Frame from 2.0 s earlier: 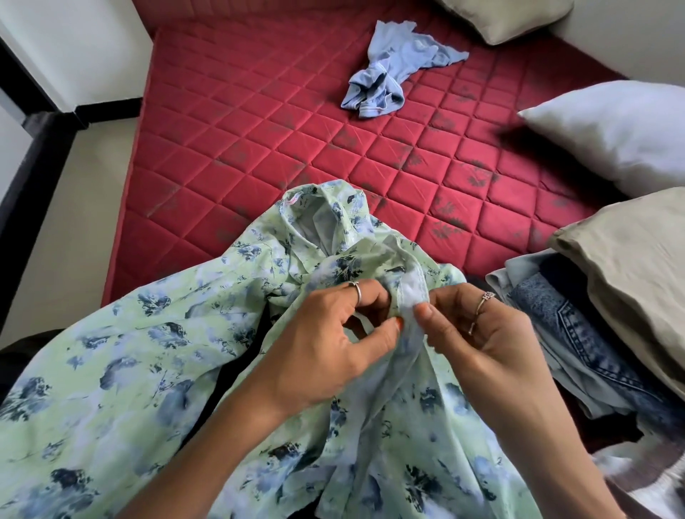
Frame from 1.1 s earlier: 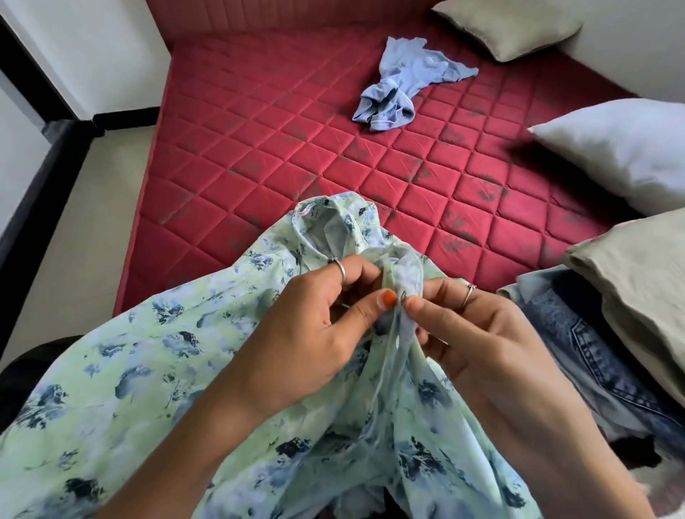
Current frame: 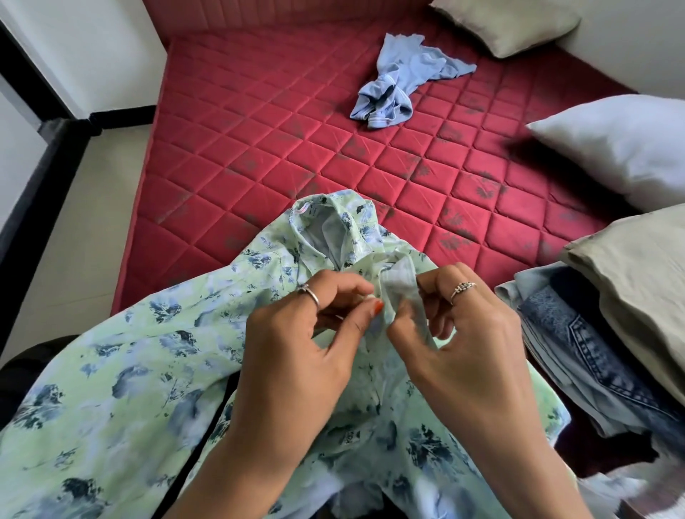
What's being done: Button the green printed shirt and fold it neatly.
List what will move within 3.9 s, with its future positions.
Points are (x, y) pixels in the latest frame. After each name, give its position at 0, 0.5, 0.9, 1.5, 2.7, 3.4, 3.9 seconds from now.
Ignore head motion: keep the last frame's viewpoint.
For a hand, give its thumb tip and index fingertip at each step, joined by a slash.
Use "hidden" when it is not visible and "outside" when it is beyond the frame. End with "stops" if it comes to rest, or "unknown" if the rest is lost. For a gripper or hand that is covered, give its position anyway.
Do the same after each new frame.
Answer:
green floral printed shirt: (369, 396) (370, 394) (367, 396) (376, 399) (376, 401) (373, 408) (374, 411)
left hand: (382, 301)/(376, 292) (384, 324)/(392, 291) (375, 321)/(379, 292) (378, 315)/(384, 301) (396, 319)/(398, 313) (385, 311)/(365, 310) (367, 310)/(353, 323)
right hand: (396, 301)/(413, 307) (384, 308)/(400, 322) (383, 314)/(388, 331) (383, 315)/(391, 335) (390, 324)/(399, 339) (372, 338)/(382, 334) (369, 330)/(371, 337)

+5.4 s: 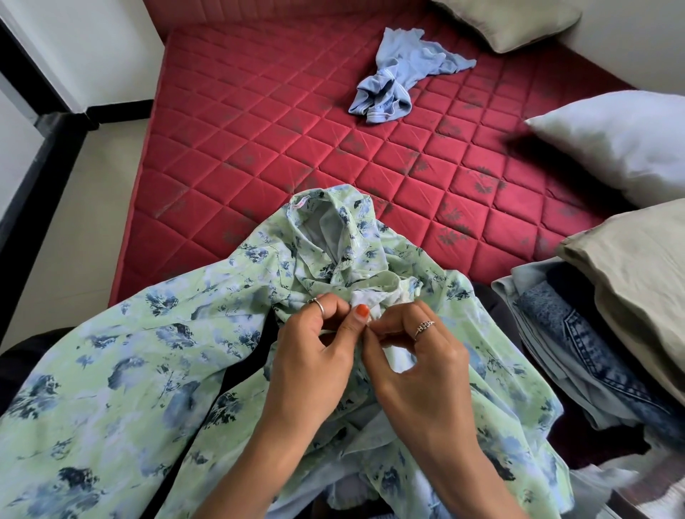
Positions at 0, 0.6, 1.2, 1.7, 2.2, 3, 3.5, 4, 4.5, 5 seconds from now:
green floral printed shirt: (361, 396) (357, 387) (344, 352) (346, 355) (348, 359) (296, 353) (292, 350) (291, 350) (291, 357) (284, 361)
left hand: (368, 300)/(363, 330) (382, 282)/(379, 309) (387, 231)/(373, 255) (405, 233)/(387, 257) (409, 230)/(394, 251) (368, 343)/(382, 327) (358, 346)/(365, 338) (384, 340)/(384, 339) (405, 350)/(419, 347) (400, 342)/(407, 328)
right hand: (365, 329)/(371, 332) (380, 312)/(382, 300) (419, 302)/(423, 295) (393, 313)/(396, 329) (405, 331)/(402, 329) (418, 345)/(410, 335) (414, 341)/(413, 333) (405, 344)/(411, 358) (424, 370)/(412, 368) (418, 346)/(427, 362)

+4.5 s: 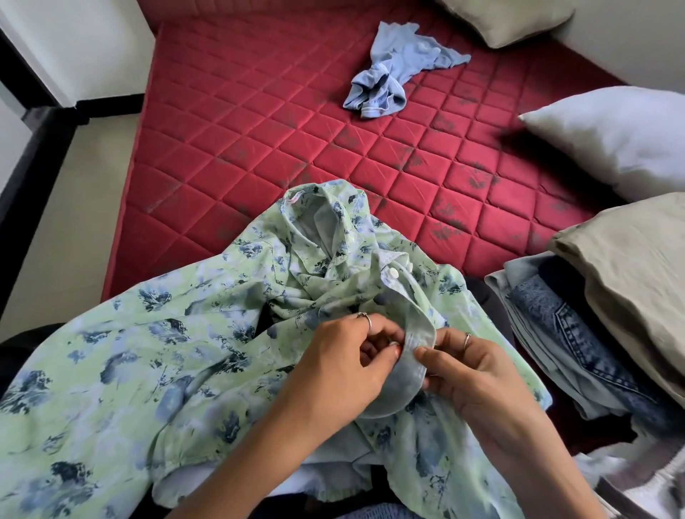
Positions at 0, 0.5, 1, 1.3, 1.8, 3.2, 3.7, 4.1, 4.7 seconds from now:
green floral printed shirt: (284, 351) (277, 355) (278, 357) (278, 357) (273, 358) (277, 357) (281, 358) (283, 357) (264, 352)
left hand: (397, 343)/(411, 339) (392, 335)/(398, 321) (399, 342)/(410, 337) (387, 345)/(399, 332) (385, 347)/(398, 340) (390, 348)/(405, 346) (400, 331)/(394, 336) (372, 321)/(376, 313) (373, 297)/(356, 293)
right hand: (415, 362)/(405, 360) (410, 338)/(419, 354) (401, 347)/(417, 362) (391, 354)/(404, 373) (389, 355)/(400, 374) (391, 354)/(395, 361) (383, 349)/(391, 362) (368, 346)/(377, 360) (375, 316)/(377, 325)

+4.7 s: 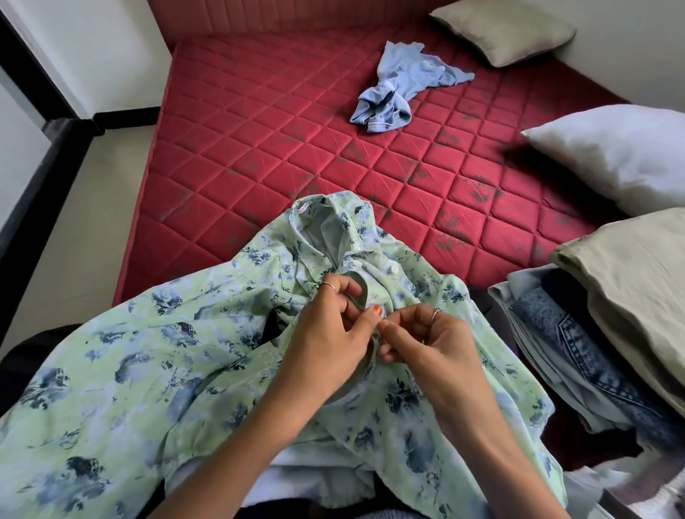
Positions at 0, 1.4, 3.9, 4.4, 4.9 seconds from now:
green floral printed shirt: (273, 355) (353, 368) outside outside outside
left hand: (379, 304)/(362, 300) (367, 281)/(364, 307) unknown
right hand: (380, 322)/(383, 331) (369, 295)/(374, 305) unknown

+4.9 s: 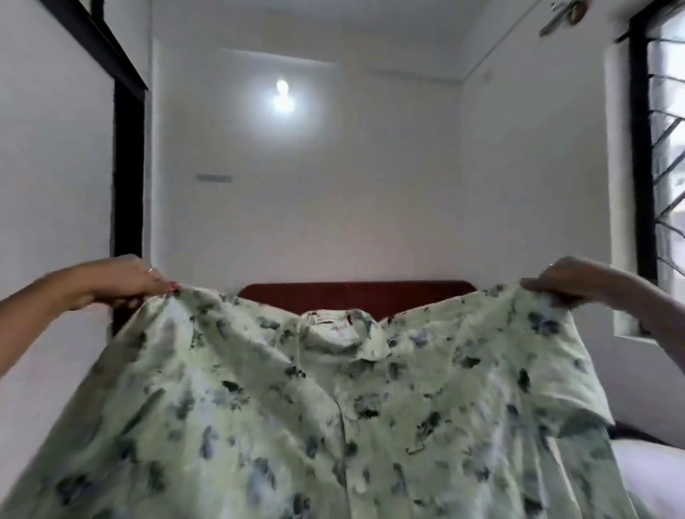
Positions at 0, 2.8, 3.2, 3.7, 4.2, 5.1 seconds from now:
green floral printed shirt: (348, 428) (342, 371) (345, 509) outside outside outside
left hand: (174, 299)/(147, 309) (167, 205)/(141, 205) (237, 398)/(230, 403) outside outside outside
right hand: (522, 289)/(556, 310) (515, 217)/(511, 221) (443, 392)/(444, 392) outside outside outside

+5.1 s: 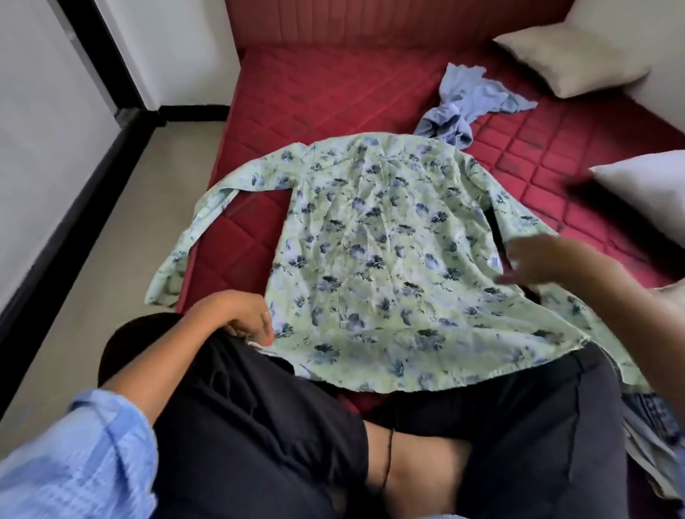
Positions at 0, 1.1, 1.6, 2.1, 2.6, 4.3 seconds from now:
green floral printed shirt: (385, 262) (309, 220) (308, 198) (328, 217) (299, 187) (374, 260)
left hand: (265, 345)/(267, 346) (175, 223)/(177, 219) (198, 181)/(224, 178) (199, 200)/(200, 199) (100, 199)/(132, 186) (294, 313)/(260, 305)
right hand: (491, 288)/(513, 261) (212, 176)/(209, 175) (223, 163)/(203, 151) (252, 224)/(242, 218) (221, 208)/(220, 185) unknown

